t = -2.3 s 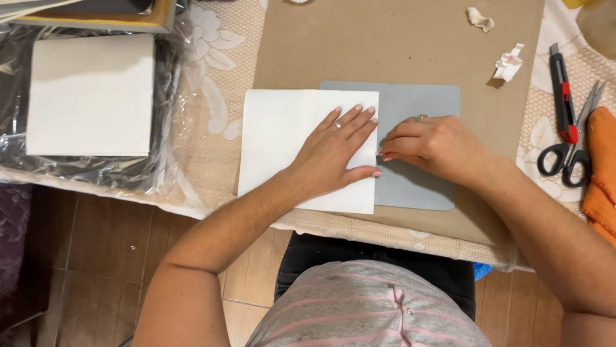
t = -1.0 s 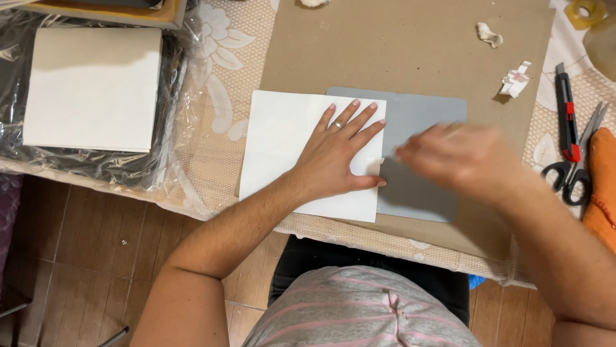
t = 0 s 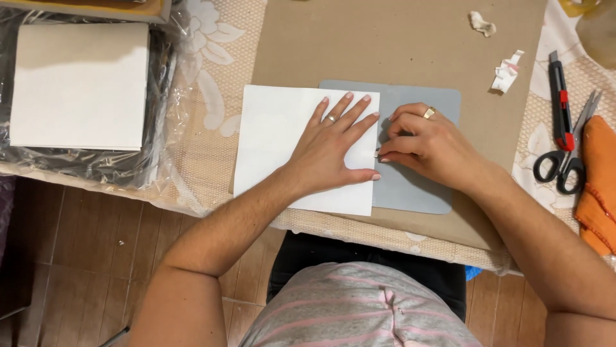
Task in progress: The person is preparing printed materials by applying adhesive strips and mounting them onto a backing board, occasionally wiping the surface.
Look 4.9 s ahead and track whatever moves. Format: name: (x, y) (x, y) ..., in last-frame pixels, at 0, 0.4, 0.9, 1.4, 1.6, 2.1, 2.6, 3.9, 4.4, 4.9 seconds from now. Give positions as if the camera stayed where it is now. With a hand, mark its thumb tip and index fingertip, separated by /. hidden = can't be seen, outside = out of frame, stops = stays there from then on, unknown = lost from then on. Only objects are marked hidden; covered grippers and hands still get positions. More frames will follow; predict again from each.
white paper sheet: (307, 148) (307, 148) (307, 148) (307, 148) (307, 148) (307, 148) (305, 146) (311, 70) hidden hidden
left hand: (380, 176)/(377, 117) (380, 176)/(375, 118) (377, 178)/(372, 116) (376, 179)/(367, 100) (377, 179)/(359, 89) (378, 179)/(355, 86) (334, 209)/(354, 146) (248, 84)/(285, 64) unknown
right hand: (383, 154)/(384, 151) (372, 150)/(382, 147) (368, 145)/(365, 139) (353, 144)/(361, 138) (351, 141)/(358, 136) (366, 117)/(371, 115) (529, 73)/(530, 88) outside/(612, 139) outside/(550, 67) (548, 81)/(524, 104)

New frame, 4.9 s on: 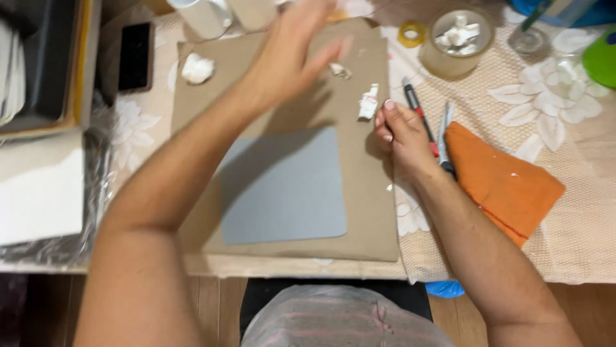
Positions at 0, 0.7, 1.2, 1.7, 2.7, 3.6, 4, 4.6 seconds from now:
gray rounded-corner pad: (282, 186) (285, 177) (282, 175) stops
small twisted cotton wad: (340, 70) (342, 59) (332, 162) (324, 173) (326, 179) (325, 164) (319, 182) (321, 175)
right hand: (388, 104)/(380, 125) (351, 60)/(351, 61) (337, 163)/(336, 158) (334, 178)/(331, 173) (335, 181)/(331, 176) (335, 173)/(331, 168) (334, 179)/(330, 176) (336, 180)/(333, 177)

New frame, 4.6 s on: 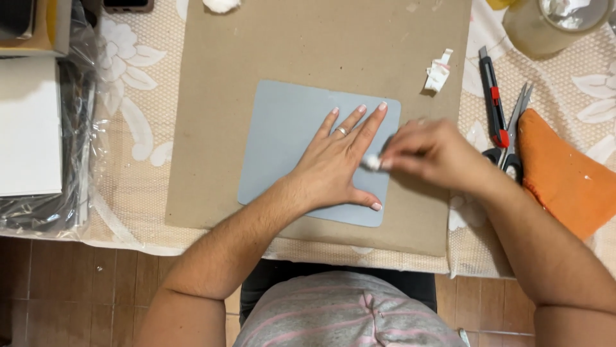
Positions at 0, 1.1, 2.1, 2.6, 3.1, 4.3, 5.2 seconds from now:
gray rounded-corner pad: (320, 152) (313, 141) (303, 125) stops
small twisted cotton wad: (372, 162) (442, 96) (337, 152) (335, 158) (334, 158) (340, 150) (362, 136)
left hand: (378, 215)/(383, 110) (263, 102)/(270, 101) (343, 200)/(353, 93) (344, 201)/(349, 90) (344, 202)/(349, 91) (343, 203)/(349, 91) (343, 133)/(350, 98)
right hand: (386, 169)/(384, 165) (449, 104)/(451, 98) (351, 152)/(349, 150) (352, 149)/(351, 149) (349, 151)/(348, 149) (354, 150)/(355, 149) (363, 136)/(361, 129)

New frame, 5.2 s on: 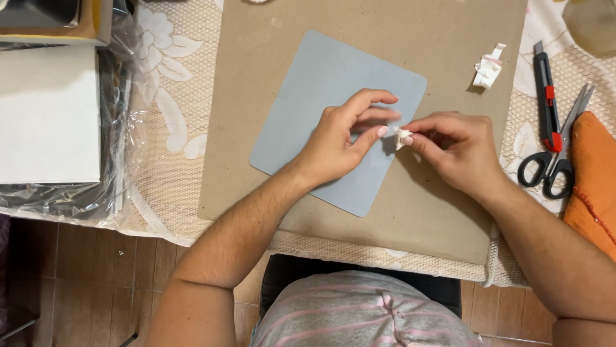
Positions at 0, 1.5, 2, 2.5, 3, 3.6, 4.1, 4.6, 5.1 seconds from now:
small twisted cotton wad: (400, 137) (379, 154) (374, 164) (379, 159) (379, 164) (384, 146) (381, 150) (410, 115) (433, 98)
left hand: (384, 134)/(394, 97) (372, 199)/(388, 85) (371, 199)/(387, 83) (371, 199)/(388, 83) (370, 198)/(388, 84) (369, 198)/(389, 84) (370, 197)/(390, 83) (377, 195)/(383, 73) (324, 64)/(272, 26)
right hand: (402, 137)/(401, 130) (392, 155)/(390, 152) (389, 156)/(389, 155) (391, 159)/(390, 155) (392, 157)/(392, 155) (395, 150)/(394, 147) (393, 149)/(390, 150) (427, 118)/(421, 116) (441, 107)/(437, 108)

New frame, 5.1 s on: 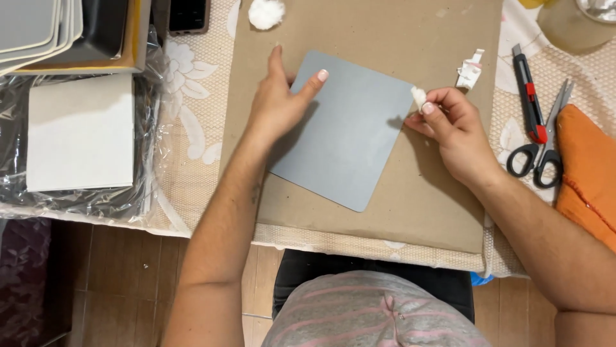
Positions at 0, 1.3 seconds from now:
small twisted cotton wad: (419, 98) (388, 130)
left hand: (320, 74)/(276, 46) (299, 149)/(280, 132)
right hand: (426, 105)/(423, 107) (406, 124)/(404, 121)

